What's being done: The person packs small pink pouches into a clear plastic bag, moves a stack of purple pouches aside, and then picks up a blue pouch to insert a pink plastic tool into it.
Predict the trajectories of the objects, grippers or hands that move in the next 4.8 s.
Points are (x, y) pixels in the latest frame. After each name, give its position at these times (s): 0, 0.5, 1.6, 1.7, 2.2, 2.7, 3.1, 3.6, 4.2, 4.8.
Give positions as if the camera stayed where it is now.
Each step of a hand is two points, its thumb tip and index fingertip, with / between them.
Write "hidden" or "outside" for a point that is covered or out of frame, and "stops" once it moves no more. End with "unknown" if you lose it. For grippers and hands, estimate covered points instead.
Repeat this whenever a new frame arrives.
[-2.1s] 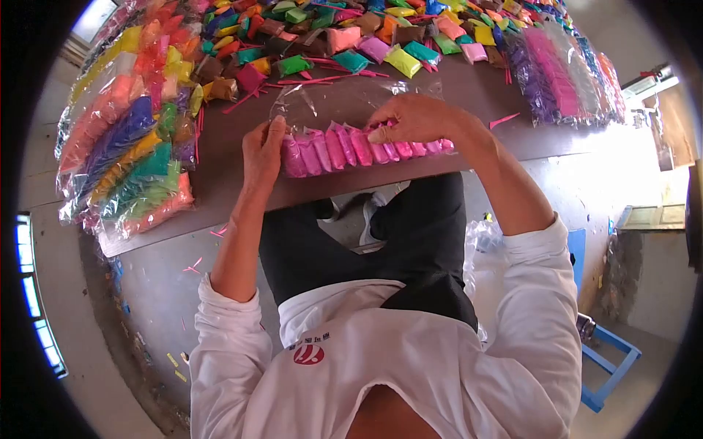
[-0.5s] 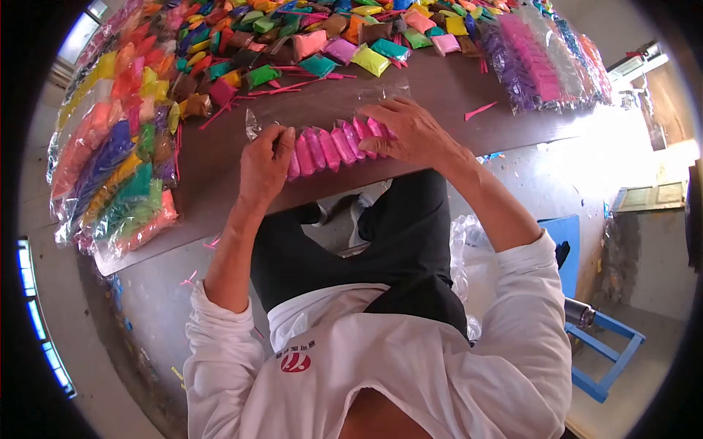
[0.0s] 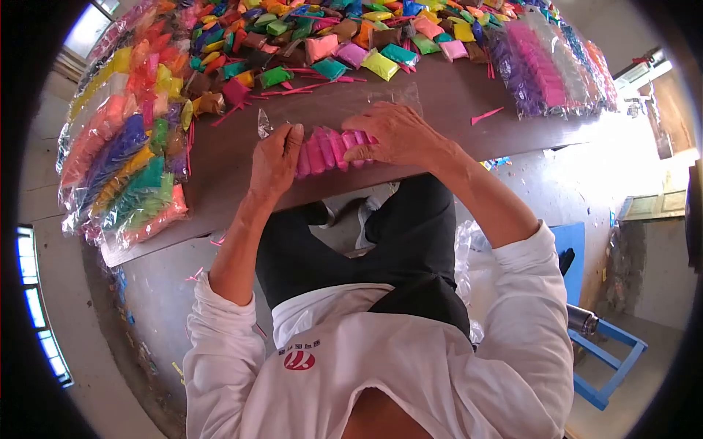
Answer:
clear plastic bag of pink pouches: (347, 145) (343, 144) (357, 145) (357, 145) (347, 153) (343, 155) (343, 153) (351, 152) (348, 156) (348, 166)
left hand: (301, 127)/(294, 141) (316, 121)/(310, 128) (320, 125)/(309, 140) (320, 127)/(309, 141) (318, 130)/(308, 144) (322, 132)/(311, 146) (331, 139)/(317, 144) (333, 143)/(320, 146) (333, 149)/(320, 155) (326, 151)/(319, 154)
right hand: (348, 161)/(353, 125) (332, 164)/(342, 139) (390, 151)/(395, 124) (387, 146)/(394, 114) (363, 155)/(367, 117) (351, 164)/(359, 137) (350, 161)/(353, 130) (364, 95)/(366, 81) (343, 116)/(341, 108) (351, 145)/(347, 136)

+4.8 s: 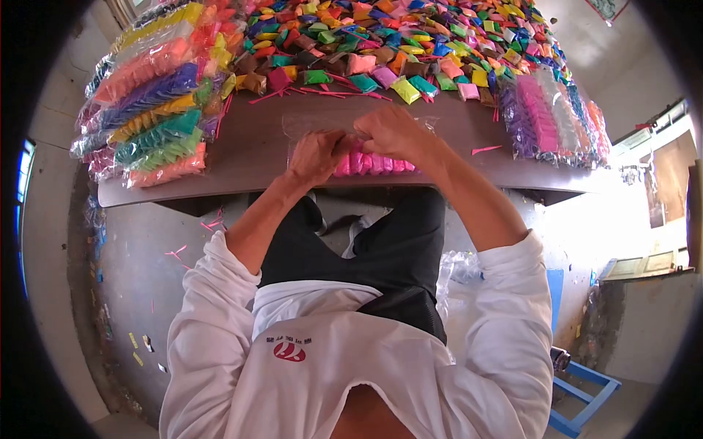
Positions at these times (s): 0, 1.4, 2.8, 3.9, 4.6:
left hand: (350, 143)/(343, 146) (289, 137)/(292, 147) (290, 157)/(290, 167) (294, 160)/(292, 159) (295, 160)/(291, 165)
right hand: (372, 143)/(370, 136) (369, 153)/(363, 149) (436, 127)/(431, 137) (439, 148)/(446, 140) (380, 177)/(378, 153)

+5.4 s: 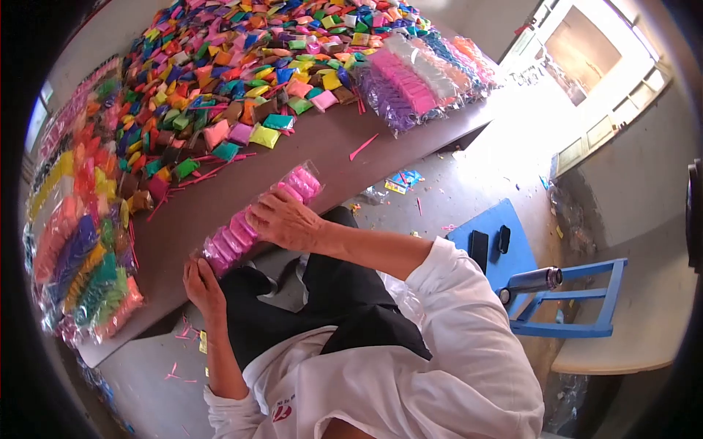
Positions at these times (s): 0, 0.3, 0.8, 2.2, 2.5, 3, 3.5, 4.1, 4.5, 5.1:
clear plastic bag of pink pouches: (257, 219) (256, 211) (262, 199) (380, 83) (382, 86) (383, 86) stops
left hand: (201, 260)/(198, 253) (193, 263)/(202, 263) (194, 257)/(206, 263) (204, 251)/(206, 256) (204, 251)/(206, 257) (204, 251)/(205, 258) (204, 250)/(205, 257) (209, 251)/(204, 253) (214, 264)/(213, 267) (242, 297)/(241, 304)
right hand: (265, 231)/(251, 216) (256, 221)/(252, 211) (260, 181)/(270, 185) (386, 60)/(388, 52) (371, 78)/(373, 64) (379, 77)/(381, 63) (437, 80)/(437, 79) (519, 256)/(516, 259) (467, 256)/(481, 263) (472, 252)/(490, 253)

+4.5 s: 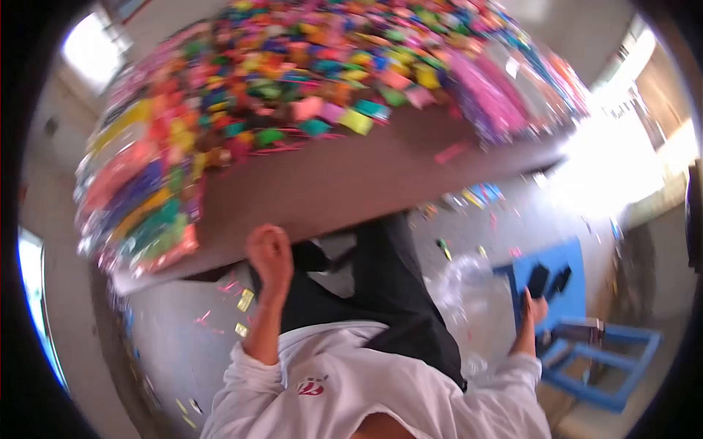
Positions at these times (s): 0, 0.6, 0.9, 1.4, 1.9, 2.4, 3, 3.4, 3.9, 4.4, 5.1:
left hand: (278, 233)/(277, 236) (298, 271)/(295, 278) (294, 294)/(294, 296) (263, 281)/(263, 288) (261, 280)/(263, 291) (265, 276)/(263, 282) (264, 276)/(261, 280) (263, 275)/(260, 279) (262, 279)/(262, 288) stops
right hand: (525, 288)/(535, 299) (530, 285)/(547, 290) (533, 281)/(550, 286) (533, 280)/(549, 287) (534, 280)/(548, 290) (411, 283)/(413, 271) (380, 275)/(397, 250) (367, 246)/(392, 218) (370, 237)/(391, 211) (404, 268)/(422, 261) (403, 264)/(418, 258)

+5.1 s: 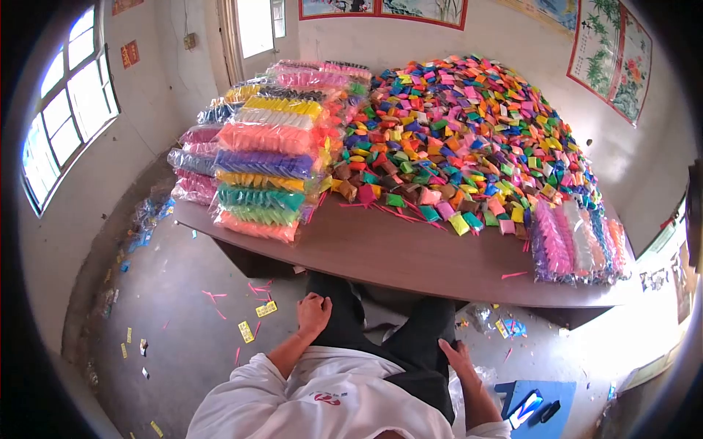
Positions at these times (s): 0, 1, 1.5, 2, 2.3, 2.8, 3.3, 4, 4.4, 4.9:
right hand: (441, 342)/(450, 345) (455, 350)/(450, 353) (456, 350)/(451, 350) (447, 315)/(444, 330) (420, 389)/(419, 359) outside outside/(477, 435) outside outside/(494, 437) (390, 428)/(412, 400)

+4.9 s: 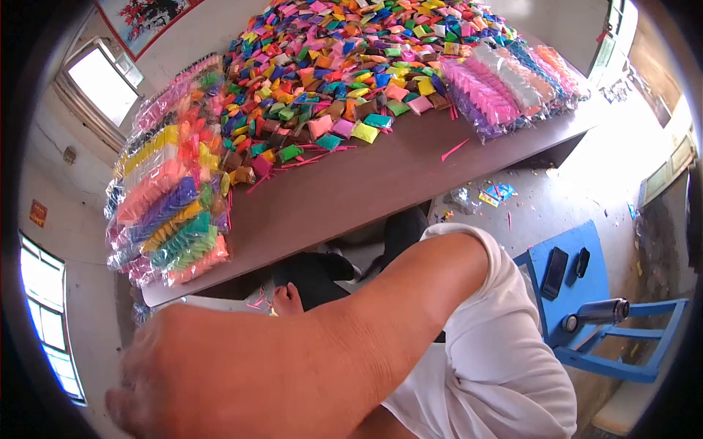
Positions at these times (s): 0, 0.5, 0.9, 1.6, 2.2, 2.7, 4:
left hand: (289, 284)/(288, 292) (291, 284)/(292, 292) (291, 285)/(293, 293) (290, 285)/(292, 294) (300, 282)/(303, 292) (284, 198)/(279, 211) (376, 168)/(367, 173)
right hand: outside (292, 425)/(280, 419) (300, 411)/(290, 412) (308, 384)/(299, 391) (407, 164)/(404, 165) (405, 163)/(403, 163) (394, 164)/(395, 161)

